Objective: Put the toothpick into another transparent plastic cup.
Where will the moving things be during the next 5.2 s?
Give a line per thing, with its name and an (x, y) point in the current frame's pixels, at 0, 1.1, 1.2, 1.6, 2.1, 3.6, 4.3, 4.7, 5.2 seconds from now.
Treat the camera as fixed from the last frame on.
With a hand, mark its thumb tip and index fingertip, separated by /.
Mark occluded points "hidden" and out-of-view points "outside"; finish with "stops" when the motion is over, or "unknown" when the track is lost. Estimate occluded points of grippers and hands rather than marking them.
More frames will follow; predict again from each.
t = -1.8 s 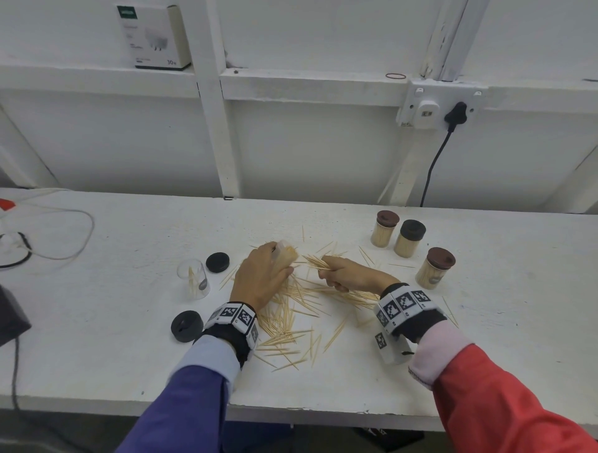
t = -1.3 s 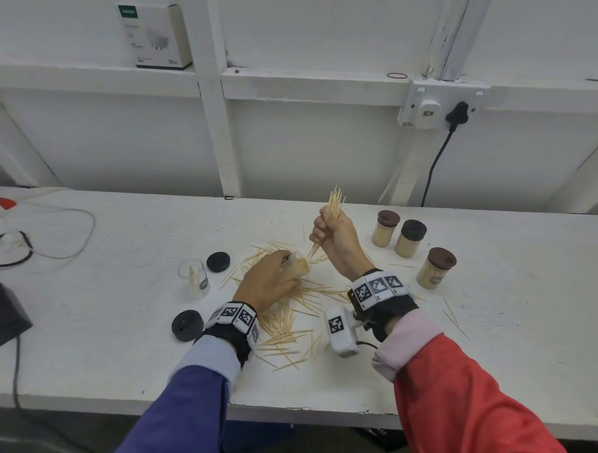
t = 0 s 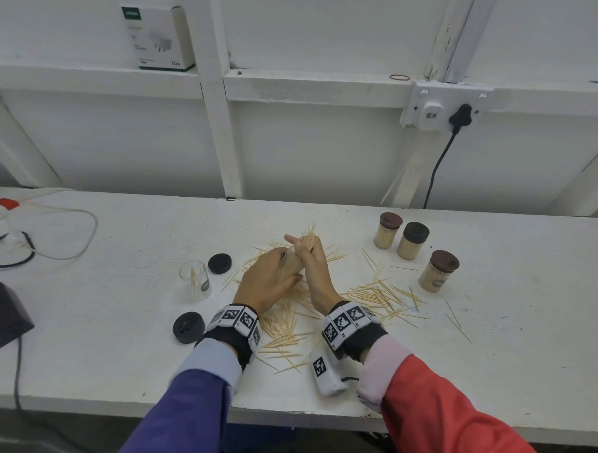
thick bunch of toothpicks: (306, 242) (305, 257) (305, 257) (308, 261) hidden hidden hidden hidden hidden
left hand: (301, 273)/(288, 250) (301, 275)/(288, 252) (301, 275)/(288, 251) (304, 279)/(292, 254) (303, 277)/(290, 255) (311, 277)/(298, 266) (293, 276)/(284, 239) (290, 276)/(290, 247) (294, 275)/(293, 250)
right hand: (298, 240)/(291, 240) (311, 237)/(303, 248) (311, 237)/(305, 247) (317, 238)/(310, 246) (307, 241)/(310, 230) (293, 237)/(287, 237) (304, 272)/(302, 250) (300, 269)/(296, 252) (305, 260)/(300, 252)

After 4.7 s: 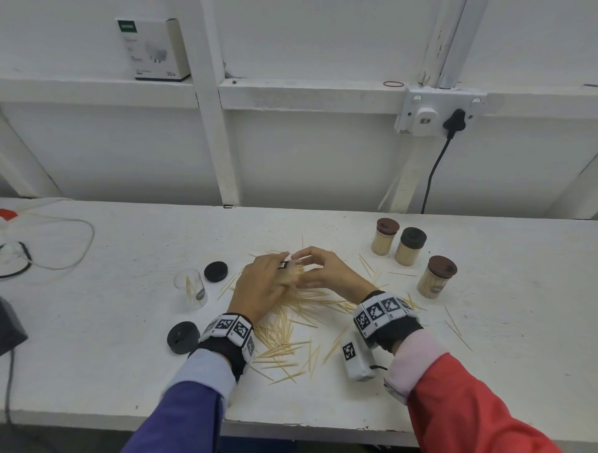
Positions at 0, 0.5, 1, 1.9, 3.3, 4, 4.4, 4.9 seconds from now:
clear plastic cup filled with toothpicks: (289, 273) (291, 270) (291, 271) (276, 261) (278, 265) (282, 270) (286, 270) (288, 271)
small bunch of toothpicks: hidden hidden hidden hidden (301, 282) (296, 258) (297, 262) (294, 264)
left hand: (286, 283)/(286, 254) (290, 282)/(289, 257) (293, 284)/(290, 258) (274, 277)/(267, 253) (276, 278)/(269, 255) (278, 280)/(274, 257) (285, 282)/(280, 262) (290, 283)/(284, 261)
right hand: (295, 276)/(292, 260) (300, 267)/(296, 259) (297, 272)/(295, 262) (282, 302)/(293, 284) (316, 283)/(311, 287) (305, 267)/(303, 266) (308, 261)/(303, 263) (303, 257)/(298, 258)

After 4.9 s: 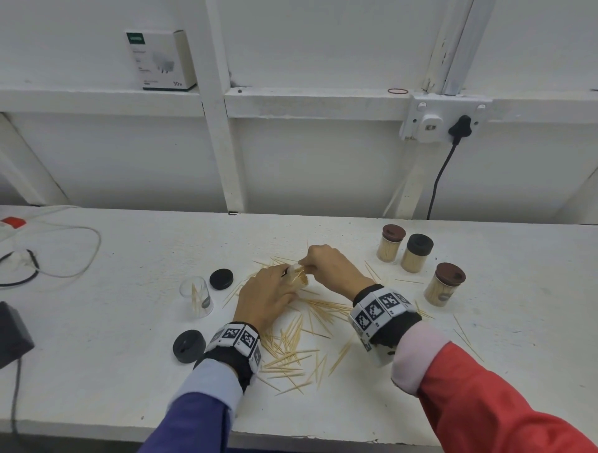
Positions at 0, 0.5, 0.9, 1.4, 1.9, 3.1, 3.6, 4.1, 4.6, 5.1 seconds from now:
small bunch of toothpicks: hidden hidden hidden hidden hidden hidden hidden (313, 304) (314, 295) (315, 271)
left hand: (296, 291)/(290, 269) (299, 293)/(290, 270) (300, 294)/(292, 268) (300, 294)/(293, 267) (301, 296)/(295, 271) (290, 293)/(286, 255) (287, 291)/(284, 269) (289, 293)/(286, 272) (290, 290)/(280, 270) (283, 291)/(280, 270)
right hand: (309, 265)/(303, 265) (314, 268)/(302, 264) (307, 271)/(304, 266) (309, 270)/(311, 267) (308, 268)/(293, 247) (302, 286)/(305, 266) (314, 281)/(315, 274) (331, 303)/(329, 309) (329, 288)/(327, 294) (330, 283)/(330, 288)

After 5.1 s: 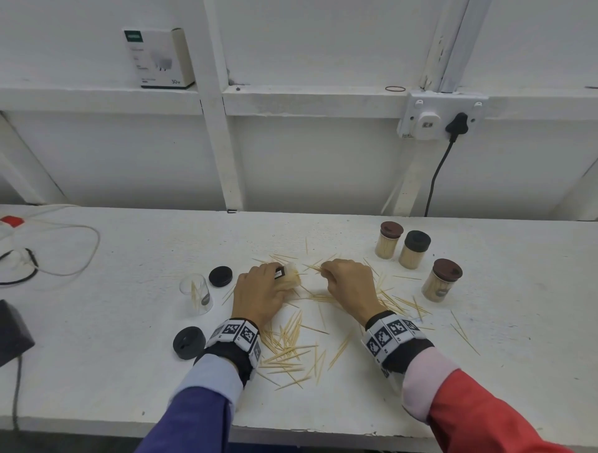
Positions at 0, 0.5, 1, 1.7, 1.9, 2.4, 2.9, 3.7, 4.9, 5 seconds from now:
clear plastic cup filled with toothpicks: (288, 276) (299, 282) (301, 283) (303, 283) (300, 278) (299, 278) (295, 275) (294, 274) (299, 281) (300, 282)
left hand: (282, 288)/(279, 267) (299, 294)/(294, 269) (302, 296)/(297, 270) (306, 297)/(298, 270) (302, 292)/(293, 268) (301, 291)/(292, 266) (300, 287)/(291, 264) (299, 287)/(288, 264) (306, 295)/(293, 276) (306, 295)/(294, 276)
right hand: (329, 279)/(328, 285) (328, 288)/(312, 273) (324, 284)/(307, 269) (327, 278)/(303, 255) (319, 270)/(304, 247) (322, 271)/(316, 266) (321, 269)/(308, 248) (349, 308)/(357, 262) (366, 292)/(363, 299) (362, 293)/(361, 301)

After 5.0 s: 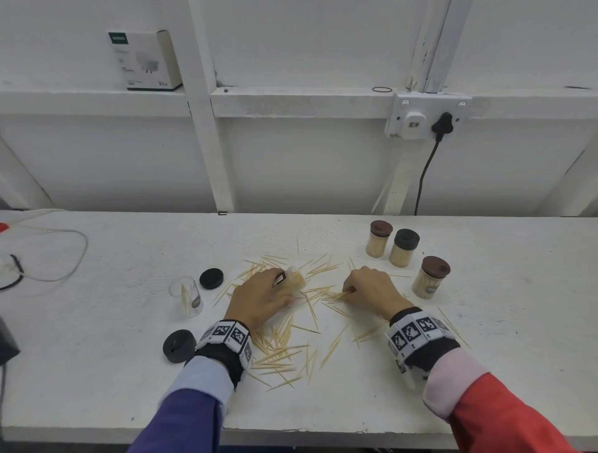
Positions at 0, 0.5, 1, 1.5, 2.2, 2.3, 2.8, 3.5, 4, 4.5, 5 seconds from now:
small bunch of toothpicks: (336, 295) (319, 278) (316, 270) (306, 274) (304, 275) (305, 274) (299, 275) hidden hidden hidden hidden
left hand: (297, 296)/(285, 277) (295, 298)/(286, 275) (292, 296)/(284, 274) (297, 298)/(287, 273) (299, 296)/(288, 270) (298, 297)/(288, 271) (300, 297)/(289, 270) (295, 289)/(284, 266) (293, 286)/(282, 267) (295, 289)/(286, 260) (297, 294)/(288, 269)
right hand: (353, 291)/(352, 300) (328, 282)/(328, 287) (329, 272)/(326, 275) (313, 271)/(310, 271) (310, 281)/(304, 270) (315, 281)/(304, 271) (306, 273)/(301, 269) (312, 266)/(289, 242) (308, 287)/(294, 253) (290, 271)/(293, 256) (307, 280)/(310, 263)

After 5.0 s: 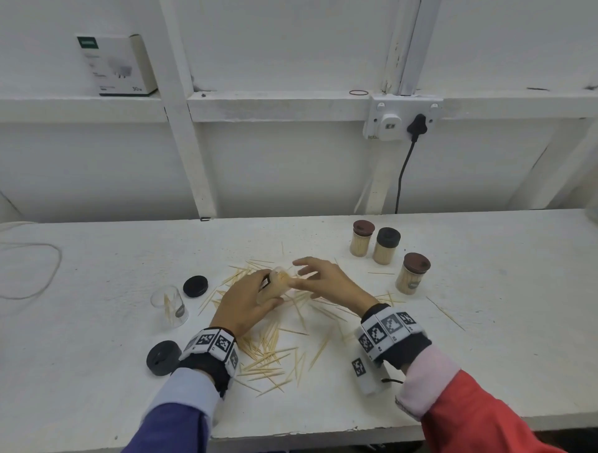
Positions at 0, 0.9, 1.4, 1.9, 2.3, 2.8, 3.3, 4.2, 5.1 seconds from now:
clear plastic cup filled with toothpicks: (275, 284) (276, 288) (277, 290) (279, 291) stops
small bunch of toothpicks: hidden hidden hidden hidden hidden hidden (348, 304) (339, 308) (305, 285)
left hand: (283, 297)/(274, 273) (284, 303)/(276, 280) (284, 304)/(276, 282) (285, 306)/(278, 283) (284, 307)/(277, 284) (285, 307)/(278, 282) (285, 308)/(279, 286) (285, 308)/(279, 284) (285, 305)/(278, 279)
right hand: (293, 282)/(295, 265) (438, 292)/(435, 290) (420, 302)/(417, 294) (446, 333)/(440, 324) (432, 326)/(437, 324) (375, 292)/(370, 290) (364, 322)/(359, 296) (357, 306)/(359, 309) (310, 282)/(310, 284)

